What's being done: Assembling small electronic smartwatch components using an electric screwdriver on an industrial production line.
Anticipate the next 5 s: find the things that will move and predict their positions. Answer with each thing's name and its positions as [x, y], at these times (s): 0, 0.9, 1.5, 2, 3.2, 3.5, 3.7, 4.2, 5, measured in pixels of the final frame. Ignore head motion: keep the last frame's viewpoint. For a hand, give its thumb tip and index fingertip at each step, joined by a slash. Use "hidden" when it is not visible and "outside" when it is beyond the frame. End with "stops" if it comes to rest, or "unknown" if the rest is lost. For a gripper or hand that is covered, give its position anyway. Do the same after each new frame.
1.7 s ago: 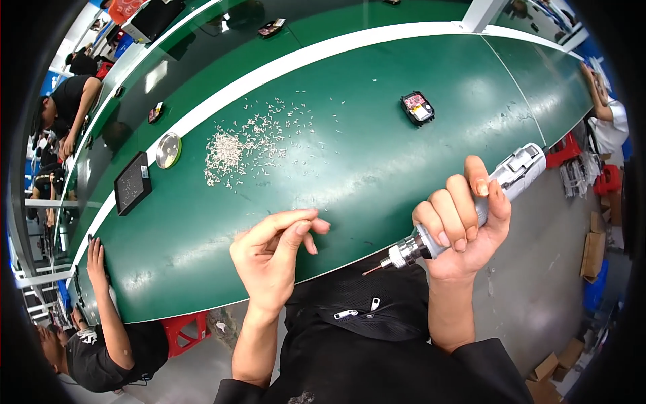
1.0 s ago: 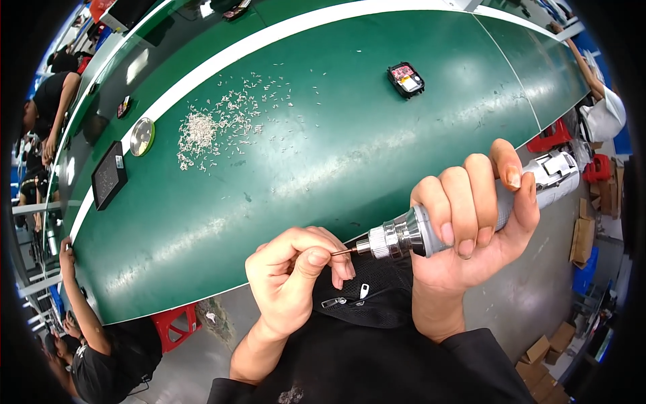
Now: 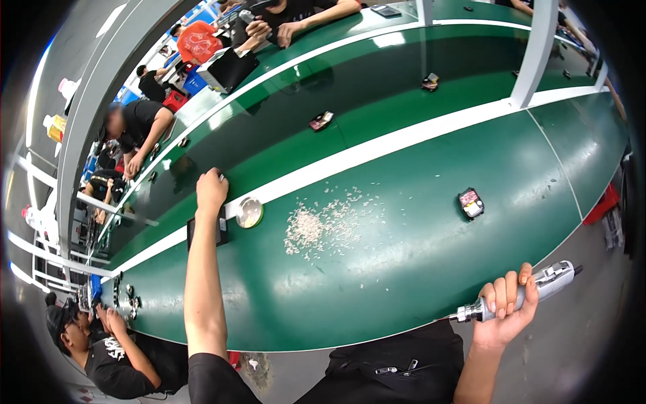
grey electric screwdriver: [517, 295] [497, 303] [497, 296] [534, 262] [527, 282] [514, 273] [506, 274] [509, 274] [493, 297]
open black smartwatch case: [220, 176] [456, 273] [460, 286] [457, 294] [369, 298] [202, 278] [184, 275] stops
left hand: [225, 178]/[220, 173] [429, 284]/[448, 265] [438, 305]/[454, 284] [427, 313]/[447, 290] [352, 316]/[357, 297] [237, 285]/[219, 272] [282, 253]/[281, 242] [282, 241]/[282, 238] [381, 315]/[384, 310]
right hand: [533, 275]/[525, 281] [492, 297]/[485, 302] [488, 297]/[482, 300] [540, 244]/[527, 249] [543, 307]/[532, 304] [527, 266]/[517, 273] [519, 259]/[510, 266] [520, 260]/[512, 268] [515, 274]/[505, 286]

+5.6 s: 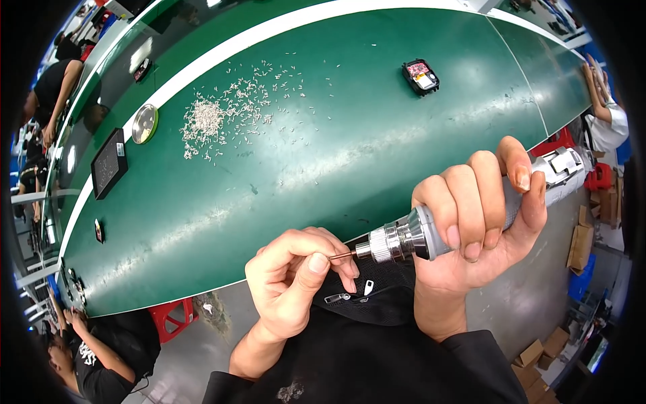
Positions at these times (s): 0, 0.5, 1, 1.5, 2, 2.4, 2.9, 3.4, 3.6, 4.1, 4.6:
grey electric screwdriver: [485, 207] [489, 191] [488, 193] [500, 197] [462, 215] [455, 215] [531, 175] [508, 160] [506, 144] [516, 157] [483, 156]
open black smartwatch case: [141, 70] [141, 70] [135, 81] [202, 60] [410, 178] [410, 189] [403, 200] [400, 204] [403, 202] [394, 203] [100, 223]
left hand: [324, 254]/[337, 257] [236, 176]/[257, 148] [143, 78]/[131, 78] [200, 82]/[205, 49] [377, 193]/[399, 168] [377, 207]/[400, 182] [374, 217]/[392, 189] [370, 215]/[392, 190] [373, 218]/[394, 193] [367, 221]/[390, 195] [172, 200]/[152, 179]
right hand: [546, 176]/[526, 190] [523, 162]/[509, 170] [505, 170]/[495, 178] [499, 180]/[489, 188] [448, 205]/[441, 214] [434, 204]/[427, 212] [543, 155]/[523, 159] [515, 136]/[496, 146] [482, 136]/[471, 146] [490, 195]/[484, 182] [502, 134]/[492, 141]

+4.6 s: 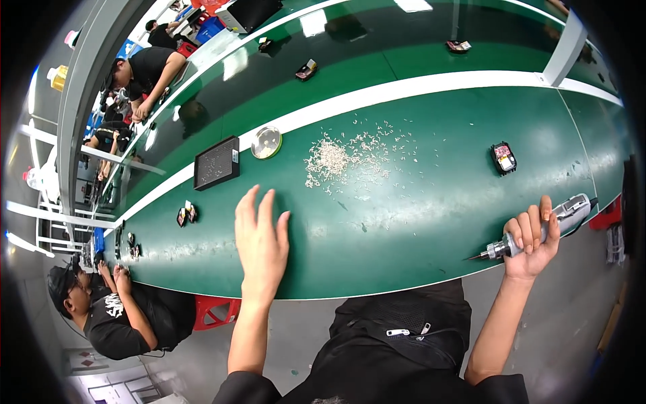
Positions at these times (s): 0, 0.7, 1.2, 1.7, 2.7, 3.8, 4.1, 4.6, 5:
grey electric screwdriver: [538, 230] [539, 237] [537, 258] [534, 265] [548, 256] [527, 271] [509, 272] [552, 260] [564, 228]
open black smartwatch case: [306, 70] [306, 70] [306, 70] [306, 70] [262, 91] [470, 242] [471, 249] [472, 255] [474, 258]
left hand: [281, 214]/[269, 192] [313, 182]/[312, 184] [415, 266]/[421, 265] [422, 278]/[429, 281] [275, 90]/[261, 86] [461, 245]/[479, 232] [455, 256]/[475, 238] [454, 264]/[469, 243] [453, 270]/[469, 248]
right hand: [555, 212]/[547, 218] [554, 217]/[547, 224] [570, 234]/[557, 242] [571, 245]/[557, 253] [567, 242]/[558, 246] [520, 265]/[512, 271] [495, 263]/[490, 267] [549, 258]/[538, 262] [576, 214]/[558, 215]

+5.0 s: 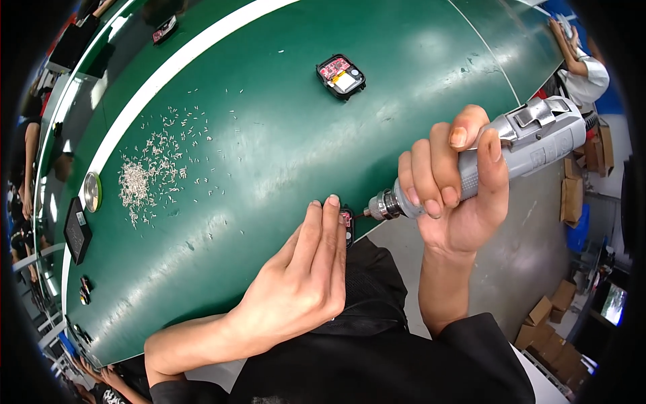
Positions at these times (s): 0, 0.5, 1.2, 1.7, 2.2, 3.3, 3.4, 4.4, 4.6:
grey electric screwdriver: [479, 165] [465, 171] [469, 217] [429, 170] [434, 167] [423, 280] [422, 280] [436, 212] [445, 210]
open black smartwatch case: [345, 225] [346, 226] [344, 229] [84, 277] stops
open black smartwatch case: [165, 28] [165, 28] [165, 28] [165, 28] [165, 28] [165, 28] [165, 28] [104, 103] [103, 99]
left hand: [320, 252]/[328, 221] [319, 250]/[329, 218] [309, 259]/[321, 229] [134, 268]/[111, 254] [130, 221]/[125, 219] [264, 301]/[279, 299] [264, 301]/[279, 299] [113, 104]/[100, 101] [110, 105]/[104, 90]
right hand: [500, 135]/[461, 147] [490, 139]/[447, 156] [434, 285]/[428, 255] [458, 143]/[444, 153] [454, 138]/[441, 147] [510, 236]/[471, 265] [508, 236]/[468, 265] [457, 180]/[444, 193] [461, 177]/[450, 190]

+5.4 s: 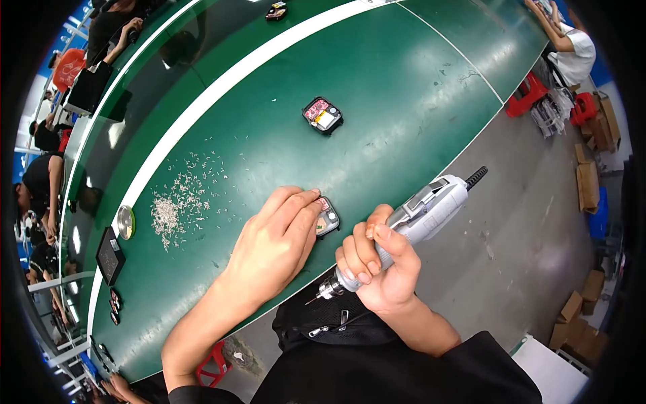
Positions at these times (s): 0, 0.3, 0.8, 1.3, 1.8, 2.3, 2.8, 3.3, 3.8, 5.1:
grey electric screwdriver: [399, 232] [386, 240] [404, 229] [404, 171] [378, 185] [397, 197] [380, 186] [387, 184] [382, 210] [367, 255]
open black smartwatch case: [324, 216] [327, 217] [337, 231] [345, 234] [351, 233] [335, 245] [123, 311] stops
left hand: [313, 223]/[319, 203] [320, 226]/[321, 210] [328, 250]/[329, 226] [326, 254]/[328, 230] [334, 253]/[330, 230] [328, 273]/[332, 248] [170, 285]/[145, 271] [177, 265]/[173, 261] [212, 282]/[211, 286] [283, 294]/[289, 296]
right hand: [383, 225]/[378, 235] [361, 239]/[360, 245] [393, 237]/[388, 241] [429, 135]/[400, 153] [373, 177]/[373, 186] [395, 238]/[400, 214] [389, 169]/[385, 176] [391, 161]/[386, 171] [392, 178]/[383, 189] [416, 214]/[384, 229]

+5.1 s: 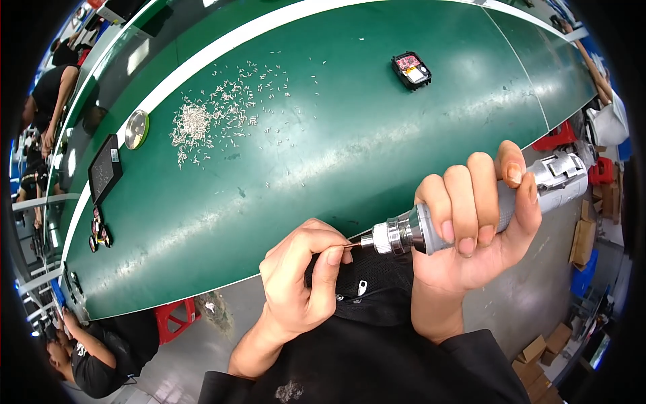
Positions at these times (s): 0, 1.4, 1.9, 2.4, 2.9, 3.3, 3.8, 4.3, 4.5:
grey electric screwdriver: [485, 209] [465, 163] [478, 188] [444, 221] [471, 208] [516, 155] [499, 147] [516, 149] [512, 153]
open black smartwatch case: hidden outside [401, 100] [412, 189] [403, 193] [399, 197] [395, 199] [398, 197] [389, 197]
left hand: [338, 245]/[340, 248] [248, 4]/outside [335, 129]/[373, 90] [366, 200]/[388, 177] [369, 214]/[382, 188] [362, 226]/[380, 195] [358, 221]/[383, 192] [367, 214]/[386, 193] [363, 219]/[380, 196]
right hand: [538, 180]/[520, 183] [464, 148]/[454, 155] [474, 176]/[462, 183] [424, 217]/[420, 222] [469, 210]/[459, 215] [534, 137]/[512, 138] [512, 130]/[490, 137] [485, 161]/[479, 159] [486, 179]/[488, 175]

